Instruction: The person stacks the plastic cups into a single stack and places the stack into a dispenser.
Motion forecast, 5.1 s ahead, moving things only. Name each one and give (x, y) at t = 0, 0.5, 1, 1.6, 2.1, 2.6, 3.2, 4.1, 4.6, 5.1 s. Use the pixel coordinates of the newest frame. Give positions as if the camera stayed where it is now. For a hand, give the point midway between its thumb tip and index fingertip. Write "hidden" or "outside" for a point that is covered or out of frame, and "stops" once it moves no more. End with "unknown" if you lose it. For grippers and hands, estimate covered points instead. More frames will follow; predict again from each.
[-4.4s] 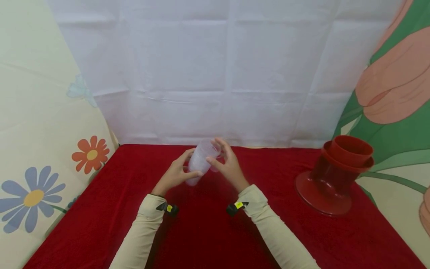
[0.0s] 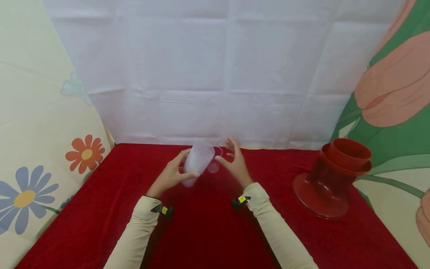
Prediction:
clear plastic cup: (214, 160) (214, 160) (214, 160) (214, 160) (216, 159) (219, 158) (221, 155) (227, 147) stops
right hand: (224, 147) (221, 150) (218, 151) (216, 152) (221, 151) (224, 149) (226, 148) (233, 139) stops

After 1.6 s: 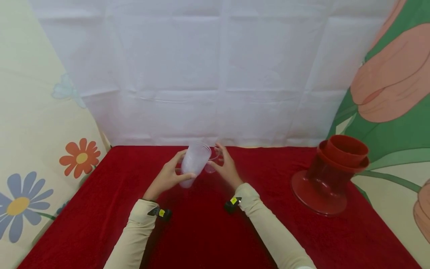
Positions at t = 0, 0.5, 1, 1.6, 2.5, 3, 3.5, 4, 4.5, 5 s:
clear plastic cup: (211, 160) (213, 159) (216, 158) (218, 156) (224, 146) (224, 146) (225, 144) (227, 139) (226, 135) (224, 135)
right hand: (213, 152) (218, 150) (221, 149) (223, 147) (230, 139) (231, 138) (232, 136) (236, 133) (236, 130) (233, 129)

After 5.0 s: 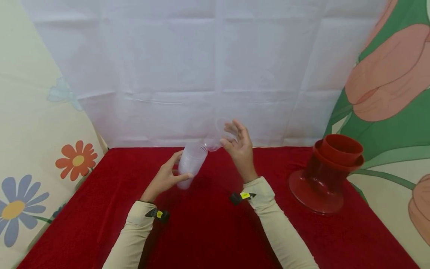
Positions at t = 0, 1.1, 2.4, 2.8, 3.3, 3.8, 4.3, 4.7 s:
clear plastic cup: (220, 135) (209, 139) (200, 149) (197, 154) (194, 154) hidden hidden hidden
right hand: (229, 129) (219, 134) (207, 143) (205, 149) (200, 154) (200, 157) stops

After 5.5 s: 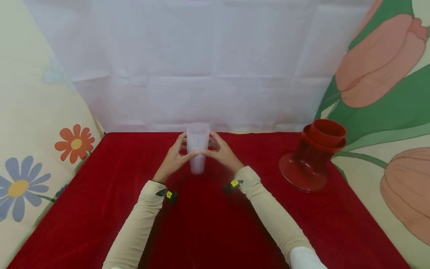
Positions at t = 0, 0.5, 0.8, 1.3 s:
stack of translucent plastic cups: (198, 148) (207, 141) (215, 140) (229, 134)
left hand: (194, 143) (205, 134) (214, 132) (226, 126)
right hand: (204, 141) (215, 134) (224, 133) (237, 126)

